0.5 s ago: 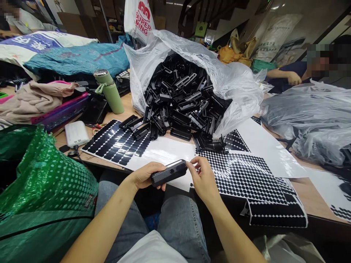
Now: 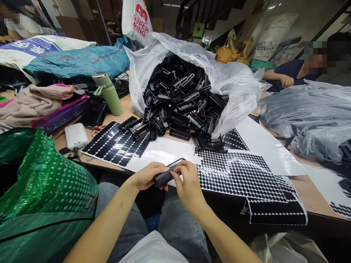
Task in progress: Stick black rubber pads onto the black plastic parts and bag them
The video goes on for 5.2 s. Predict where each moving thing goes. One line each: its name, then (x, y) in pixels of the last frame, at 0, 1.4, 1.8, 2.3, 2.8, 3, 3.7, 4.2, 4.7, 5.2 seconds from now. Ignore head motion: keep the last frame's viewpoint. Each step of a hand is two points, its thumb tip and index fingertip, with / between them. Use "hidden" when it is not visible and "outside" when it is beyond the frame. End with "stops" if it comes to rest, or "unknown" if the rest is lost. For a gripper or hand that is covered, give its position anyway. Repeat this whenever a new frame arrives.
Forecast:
pair of black plastic parts: hidden (140, 126) (148, 135) (161, 145) (182, 158) (189, 164) (178, 167) stops
oblong black rubber pad: hidden (179, 171) (182, 162) (240, 151) (241, 160) (241, 164) hidden hidden hidden hidden
left hand: (169, 168)/(169, 177) (144, 135)/(143, 132) (146, 136)/(145, 133) (159, 144)/(162, 144) (183, 157)/(184, 155) (183, 159)/(187, 161) (173, 164)/(178, 168) (172, 165)/(177, 169) stops
right hand: (176, 172)/(173, 175) (185, 173)/(184, 176) (187, 163)/(187, 164) (263, 155)/(258, 158) unknown

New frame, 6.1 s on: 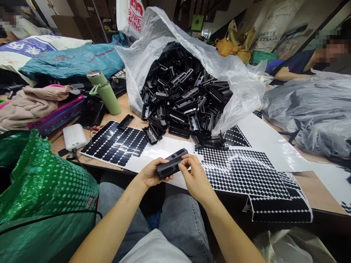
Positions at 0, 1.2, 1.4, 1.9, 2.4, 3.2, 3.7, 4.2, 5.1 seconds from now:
pair of black plastic parts: (173, 164) outside hidden hidden hidden hidden hidden hidden hidden
black plastic part: hidden hidden hidden (151, 127) (161, 137) hidden hidden hidden (172, 160)
black plastic part: hidden hidden hidden (161, 128) (167, 142) hidden hidden hidden (170, 173)
left hand: (168, 162)/(174, 163) outside (98, 150)/(86, 149) (159, 130)/(159, 126) (164, 149)/(170, 144) unknown
right hand: (181, 164)/(180, 169) (170, 176)/(177, 170) (176, 178)/(180, 173) outside/(350, 149) (270, 162)/(270, 157) (207, 149)/(205, 149) outside (242, 139)/(238, 141) (180, 155)/(179, 160)

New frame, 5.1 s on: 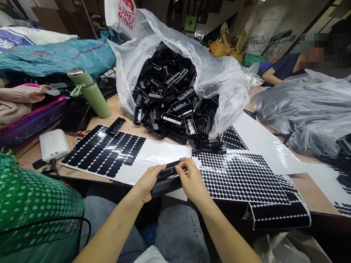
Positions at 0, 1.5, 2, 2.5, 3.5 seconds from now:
black plastic part: (169, 171) (96, 165) (112, 166) (132, 179) (145, 171)
black plastic part: (167, 186) (108, 177) (117, 181) (140, 191) (143, 190)
oblong black rubber pad: hidden hidden (131, 146) (138, 172) hidden
left hand: (168, 165)/(171, 169) (92, 171)/(96, 169) (110, 165)/(114, 169) (139, 167)/(143, 174) (139, 167)/(143, 172)
right hand: (178, 165)/(177, 170) (143, 139)/(145, 137) (134, 144)/(137, 148) (144, 171)/(145, 177) (161, 162)/(164, 158)

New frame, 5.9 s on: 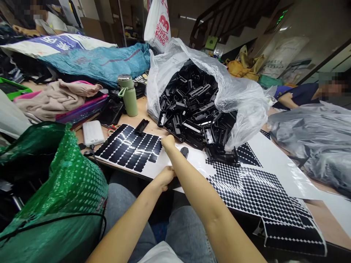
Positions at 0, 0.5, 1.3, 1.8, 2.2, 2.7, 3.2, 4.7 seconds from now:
black plastic part: (183, 153) (183, 153) (183, 153) (183, 153) (184, 157) outside hidden hidden
black plastic part: (174, 182) (178, 180) (182, 185) (182, 184) (181, 183) (138, 170) hidden hidden
black plastic part: (141, 127) (141, 127) (141, 127) (141, 127) (141, 127) (141, 127) (141, 127) (178, 176)
left hand: (185, 174)/(184, 173) (182, 174)/(184, 171) (187, 178)/(187, 173) (187, 177)/(186, 173) (179, 160)/(180, 169) outside unknown
right hand: (162, 139)/(162, 138) (198, 174)/(200, 179) (199, 183)/(200, 188) (198, 182)/(199, 187) (192, 183)/(195, 177) (154, 174)/(160, 164) (145, 176)/(147, 171) (191, 171)/(190, 174)

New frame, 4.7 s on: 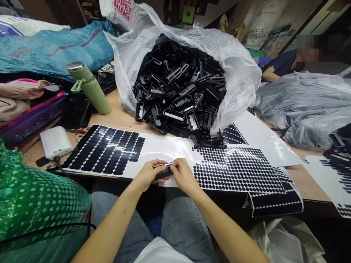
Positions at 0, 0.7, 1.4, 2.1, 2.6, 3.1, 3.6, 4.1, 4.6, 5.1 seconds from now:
black plastic part: (163, 172) (140, 147) (134, 120) (134, 120) (134, 120) (134, 120) (134, 120) (129, 118) (172, 161) (172, 167)
sheet of oblong black rubber pads: (120, 153) (120, 153) (123, 156) (140, 150) (125, 152) (154, 163) stops
left hand: (168, 165)/(167, 162) (139, 145)/(138, 141) (150, 136)/(144, 133) (159, 109)/(155, 115) (140, 91)/(136, 102) (193, 138)/(189, 139) (193, 153)/(191, 142) (140, 119)/(132, 120) (163, 153)/(164, 153) (169, 168)/(166, 162)
right hand: (173, 166)/(173, 169) (182, 152)/(192, 148) (184, 158)/(189, 154) (158, 178)/(160, 155) (128, 205)/(141, 166) (196, 187)/(192, 171) (170, 190)/(183, 169) (190, 175)/(191, 163) (200, 152)/(198, 152) (222, 139)/(216, 134)

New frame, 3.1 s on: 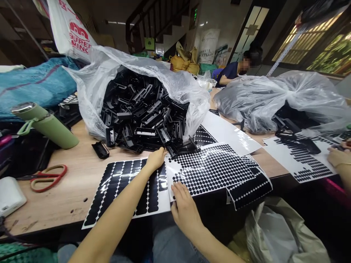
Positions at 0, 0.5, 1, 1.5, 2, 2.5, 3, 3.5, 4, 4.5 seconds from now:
black plastic part: (100, 150) (100, 150) (96, 149) (144, 182) (145, 189) (144, 191) (143, 189) (148, 185) (149, 185) (151, 184)
small bunch of black plastic parts: (185, 148) (185, 148) (185, 148) (185, 148) (184, 146) (149, 154) (120, 167) stops
left hand: (168, 151)/(166, 152) (170, 166)/(168, 155) (110, 146)/(102, 148) (136, 176)/(138, 175) (144, 190)/(143, 184) (144, 192)/(142, 186) (143, 190)/(142, 184) (151, 189)/(148, 182) (151, 188)/(148, 181) (151, 187)/(149, 180)
right hand: (177, 201)/(171, 185) (150, 213)/(163, 186) (167, 190)/(168, 177) (176, 163)/(174, 164) (194, 145)/(188, 141) (152, 154)/(152, 148) (162, 159)/(163, 163) (171, 161)/(172, 160) (160, 161)/(163, 159) (163, 158)/(164, 155)

